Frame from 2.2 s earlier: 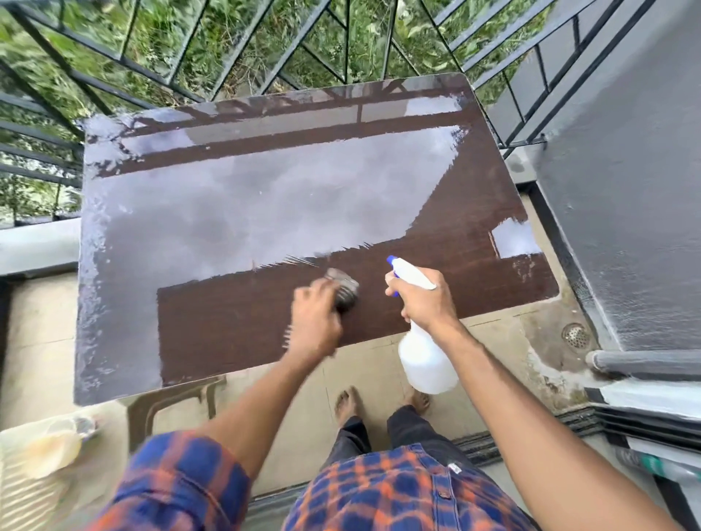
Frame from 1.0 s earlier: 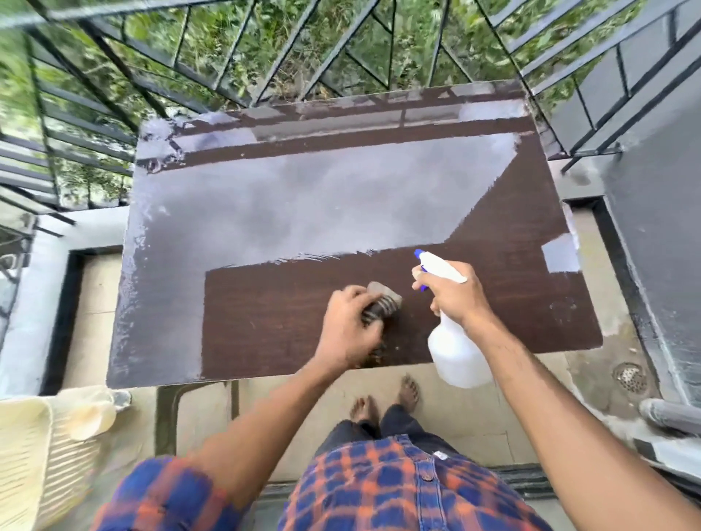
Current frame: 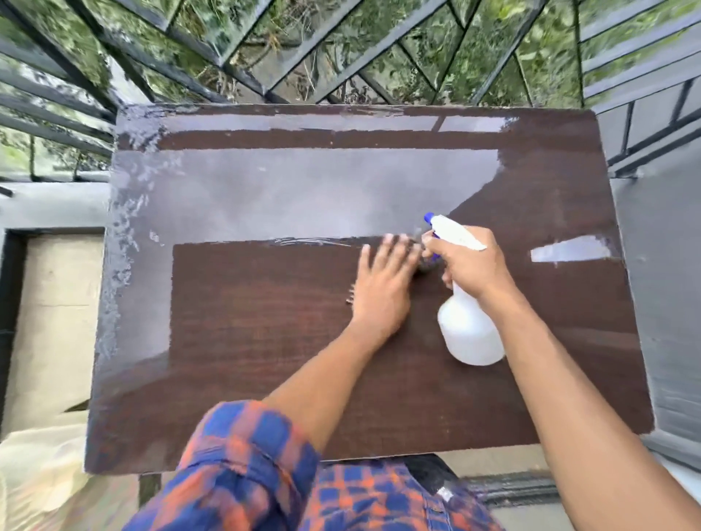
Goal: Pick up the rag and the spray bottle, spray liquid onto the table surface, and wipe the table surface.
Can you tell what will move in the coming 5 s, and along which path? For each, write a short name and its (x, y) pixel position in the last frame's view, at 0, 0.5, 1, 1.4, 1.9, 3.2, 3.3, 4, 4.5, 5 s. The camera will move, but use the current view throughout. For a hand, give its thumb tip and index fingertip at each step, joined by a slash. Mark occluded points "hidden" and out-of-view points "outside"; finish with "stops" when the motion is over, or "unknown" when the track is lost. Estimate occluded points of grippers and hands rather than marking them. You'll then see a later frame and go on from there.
dark checked rag: (400, 263) (301, 185) (324, 140) (219, 128) (403, 137) (241, 221) (273, 231) (126, 359) (349, 402) (163, 405)
white spray bottle with blue nozzle: (466, 309) (414, 286) (425, 238) (394, 224) (438, 231) (326, 278) (345, 285) (351, 377) (390, 406) (359, 473)
left hand: (398, 281)/(411, 250) (309, 206)/(295, 178) (319, 153)/(326, 116) (231, 141)/(210, 116) (402, 154)/(411, 123) (247, 246)/(240, 214) (282, 256)/(276, 225) (141, 380)/(116, 356) (353, 443)/(354, 397) (155, 446)/(157, 400)
right hand: (427, 240)/(427, 249) (381, 220)/(380, 229) (396, 172)/(395, 185) (360, 154)/(366, 171) (407, 160)/(412, 174) (263, 216)/(281, 224) (288, 223)/(297, 229) (279, 331)/(290, 340) (320, 355)/(331, 358) (306, 401)/(313, 404)

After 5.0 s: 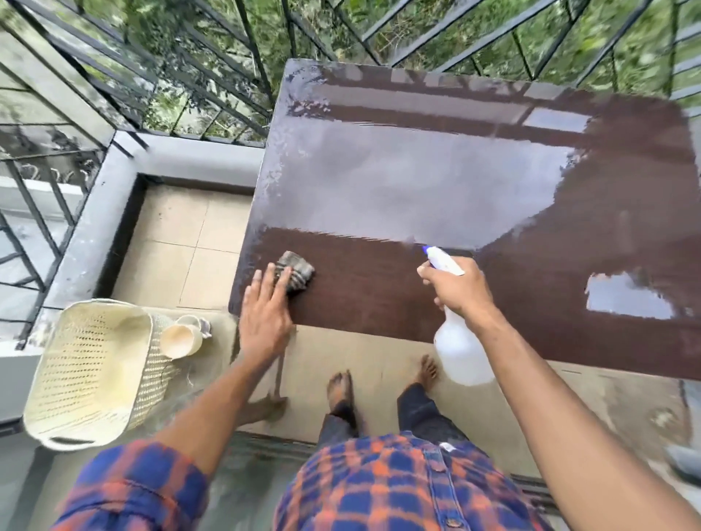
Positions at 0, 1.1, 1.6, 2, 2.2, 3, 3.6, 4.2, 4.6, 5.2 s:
dark checked rag: (289, 276) (257, 247) (286, 140) (296, 84) (302, 71) (323, 161) (328, 109) (302, 73) (276, 154) (245, 283)
white spray bottle with blue nozzle: (458, 332) (371, 265) (369, 194) (365, 153) (375, 155) (367, 175) (380, 180) (367, 148) (353, 172) (369, 280)
left hand: (279, 305)/(285, 272) (264, 261)/(251, 238) (292, 153)/(283, 132) (300, 92)/(293, 72) (306, 77)/(301, 58) (315, 177)/(323, 153) (326, 119)/(330, 99) (303, 84)/(298, 66) (281, 172)/(271, 151) (252, 303)/(237, 284)
right hand: (422, 266)/(423, 276) (311, 224)/(323, 231) (322, 152)/(334, 157) (324, 112)/(333, 116) (341, 115)/(348, 119) (340, 127)/(346, 136) (349, 131)/(358, 139) (336, 97)/(346, 112) (310, 124)/(319, 137) (307, 242)/(324, 250)

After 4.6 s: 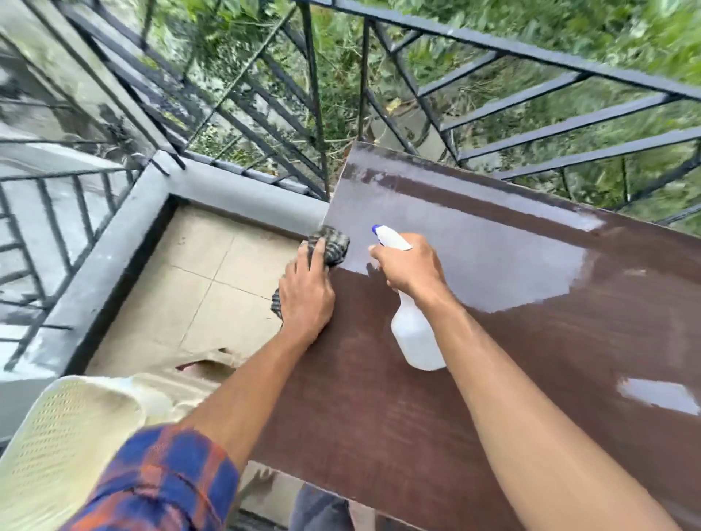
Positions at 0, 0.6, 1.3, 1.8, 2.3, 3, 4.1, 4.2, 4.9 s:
dark checked rag: (322, 254) (259, 419) (442, 489) (497, 529) outside outside outside outside outside
white spray bottle with blue nozzle: (415, 317) (421, 486) outside outside outside outside outside outside outside
left hand: (323, 276)/(317, 249) (263, 445)/(249, 416) outside/(433, 482) outside/(482, 484) outside outside outside/(175, 490) outside/(126, 517) outside
right hand: (372, 249)/(380, 264) (349, 416)/(369, 432) (591, 498)/(579, 494) outside outside outside (316, 480)/(308, 469) (248, 473)/(246, 461) outside

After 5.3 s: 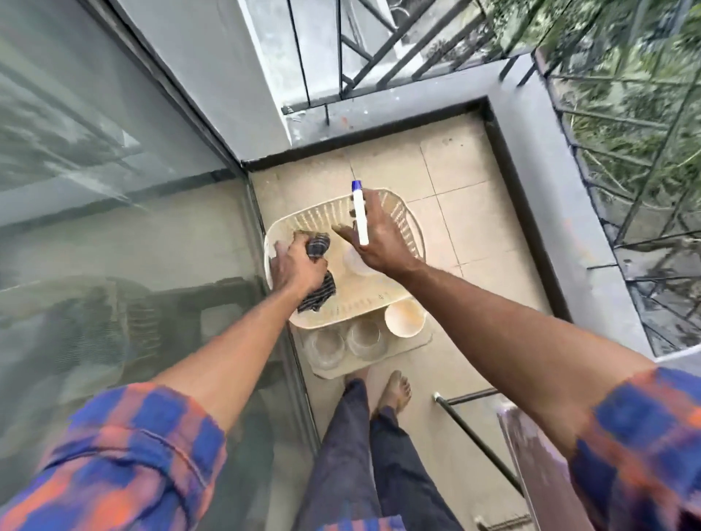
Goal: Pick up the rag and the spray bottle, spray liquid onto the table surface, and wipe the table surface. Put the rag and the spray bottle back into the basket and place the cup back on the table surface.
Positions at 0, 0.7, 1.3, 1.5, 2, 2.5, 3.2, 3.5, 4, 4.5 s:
clear drinking glass: (325, 346) (325, 346) (325, 346) (325, 346) (325, 346) (323, 351) (329, 389) (496, 355) outside outside
clear drinking glass: (367, 337) (367, 337) (367, 337) (367, 337) (367, 337) (360, 344) (419, 387) (617, 418) outside outside
left hand: (323, 256)/(309, 238) (327, 265)/(315, 255) (308, 352)/(303, 352) (332, 386)/(293, 362) (342, 367)/(297, 333) (341, 366)/(306, 334) (357, 413)/(315, 371) (534, 408)/(510, 336) outside outside
right hand: (333, 228)/(355, 203) (367, 253)/(374, 218) (415, 327)/(413, 315) (399, 362)/(392, 328) (378, 357)/(357, 318) (375, 357)/(355, 321) (418, 433)/(429, 348) (617, 466)/(664, 396) outside outside

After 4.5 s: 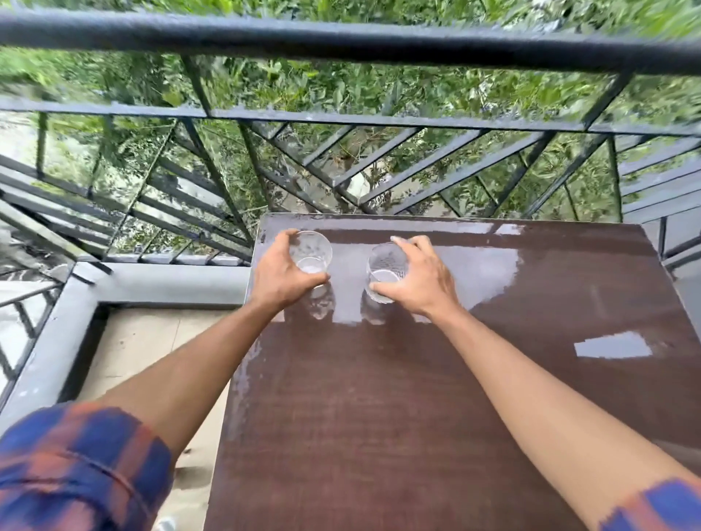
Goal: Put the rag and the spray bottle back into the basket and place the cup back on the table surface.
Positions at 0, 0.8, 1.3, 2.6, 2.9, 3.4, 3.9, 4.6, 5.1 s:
clear drinking glass: (310, 255) (317, 241) stops
clear drinking glass: (387, 272) (379, 243) stops
cream cup: hidden hidden hidden outside outside outside outside (426, 302) (450, 253)
small white mug: hidden hidden hidden (158, 526) outside outside (202, 429) (502, 302) (507, 252)
left hand: (329, 275)/(299, 237) (334, 254)/(299, 222) (240, 373)/(238, 364) outside outside outside outside (443, 313)/(410, 311) (462, 264)/(424, 259)
right hand: (369, 283)/(392, 236) (365, 257)/(387, 210) (355, 320)/(355, 323) outside outside outside/(156, 514) (190, 470)/(202, 409) (484, 316)/(505, 297) (494, 262)/(510, 248)

